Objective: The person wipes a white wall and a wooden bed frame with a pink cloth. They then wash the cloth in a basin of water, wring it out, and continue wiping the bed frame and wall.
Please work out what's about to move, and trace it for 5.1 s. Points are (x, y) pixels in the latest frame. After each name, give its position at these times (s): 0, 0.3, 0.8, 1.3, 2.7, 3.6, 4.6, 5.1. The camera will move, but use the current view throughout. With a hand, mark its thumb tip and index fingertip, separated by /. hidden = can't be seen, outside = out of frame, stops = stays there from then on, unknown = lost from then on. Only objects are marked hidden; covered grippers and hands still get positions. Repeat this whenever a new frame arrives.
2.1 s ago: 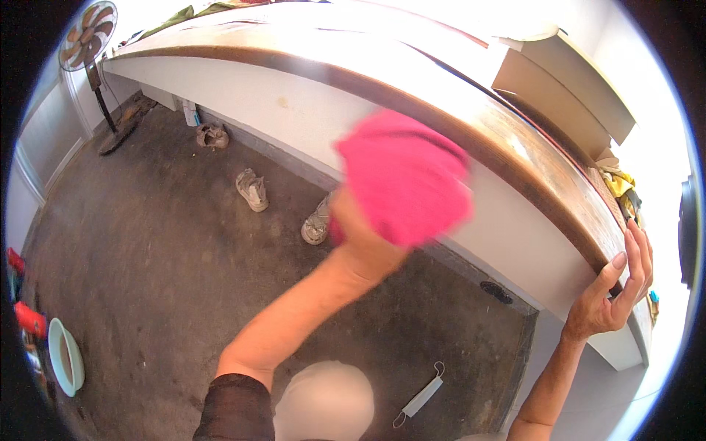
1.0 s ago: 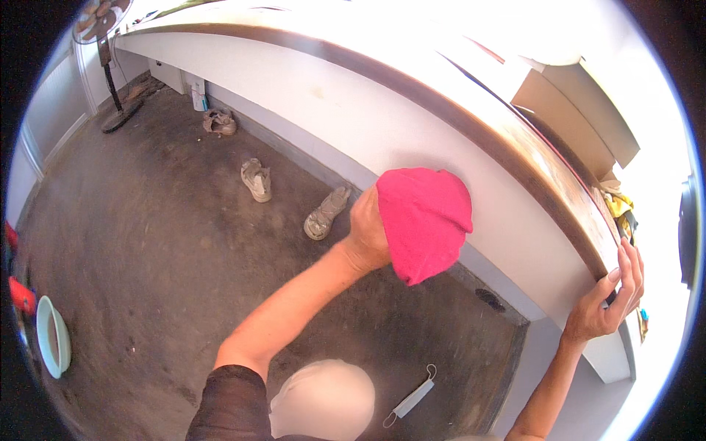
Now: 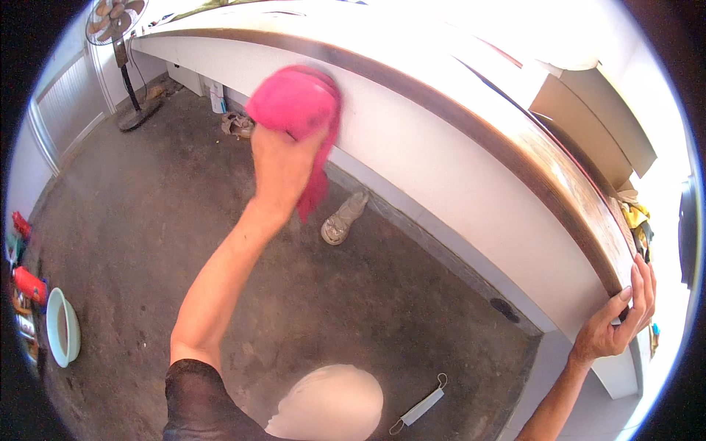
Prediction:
pink cloth: (296, 108) (287, 90) (291, 91) (290, 91) (320, 105) (317, 105) (311, 104) (311, 99)
left hand: (328, 111)/(313, 101) (317, 94)/(303, 88) (318, 97)/(305, 88) (319, 92)/(308, 86) (348, 117)/(335, 100) (350, 122)/(338, 108) (339, 119)/(326, 104) (342, 111)/(327, 96)

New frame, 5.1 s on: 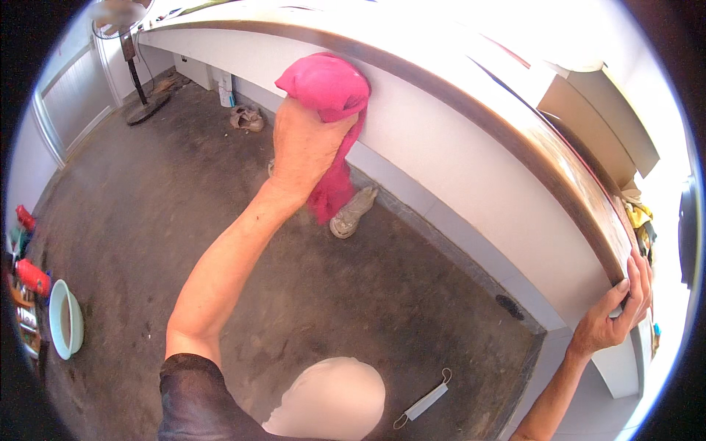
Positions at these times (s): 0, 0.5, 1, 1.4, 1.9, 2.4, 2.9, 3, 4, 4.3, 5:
pink cloth: (328, 92) (322, 91) (315, 91) (403, 170) (374, 120) (302, 86) (509, 193) (529, 215) (631, 399) (612, 413) (619, 401)
left hand: (358, 104)/(343, 89) (351, 103)/(336, 91) (355, 94)/(339, 85) (405, 170)/(411, 161) (396, 125)/(384, 105) (338, 70)/(326, 64) (518, 199)/(533, 160) (536, 217)/(551, 178) (610, 411)/(610, 399) (590, 430)/(595, 418) (547, 403)/(547, 399)

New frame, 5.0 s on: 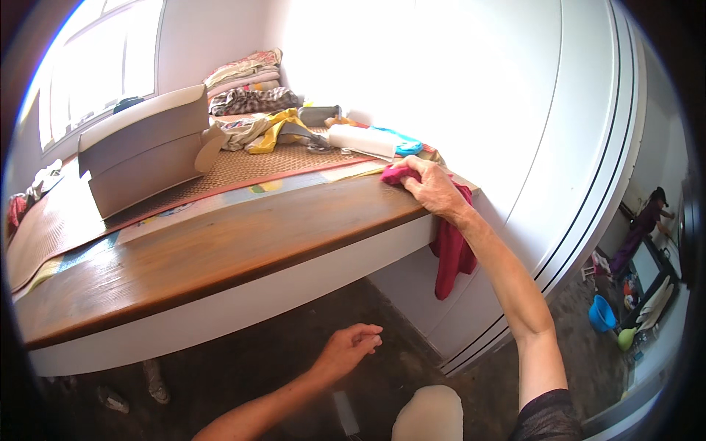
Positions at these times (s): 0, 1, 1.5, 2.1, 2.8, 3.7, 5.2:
pink cloth: (451, 237) (314, 231) (372, 269) (224, 330) (99, 365) (93, 408) (63, 363)
left hand: (377, 338)/(381, 330) (310, 325)/(326, 313) (339, 302)/(350, 281) (203, 353)/(223, 333) (111, 396)/(109, 371) (98, 404)/(77, 399) (82, 370)/(50, 357)
right hand: (405, 178)/(394, 170) (317, 114)/(300, 90) (384, 184)/(388, 170) (170, 266)/(173, 219) (44, 340)/(43, 290) (77, 334)/(54, 313) (107, 296)/(107, 272)

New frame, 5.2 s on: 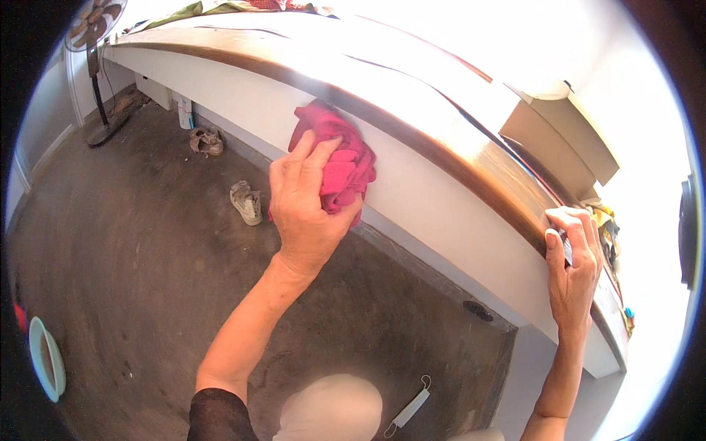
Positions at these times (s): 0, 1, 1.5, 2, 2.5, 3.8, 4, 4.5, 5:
pink cloth: (340, 163) (299, 150) (245, 151) (300, 141) (393, 202) (579, 349) (579, 354) (537, 391) (582, 377)
left hand: (351, 193)/(338, 140) (305, 158)/(285, 123) (243, 127)/(233, 123) (315, 135)/(293, 100) (394, 212)/(405, 168) (568, 358)/(584, 360) (564, 364)/(586, 368) (523, 390)/(550, 388) (577, 376)/(599, 363)
right hand: (547, 231)/(557, 217) (552, 231)/(560, 220) (552, 227)/(559, 217) (567, 220)/(562, 216) (643, 294)/(639, 258) unknown

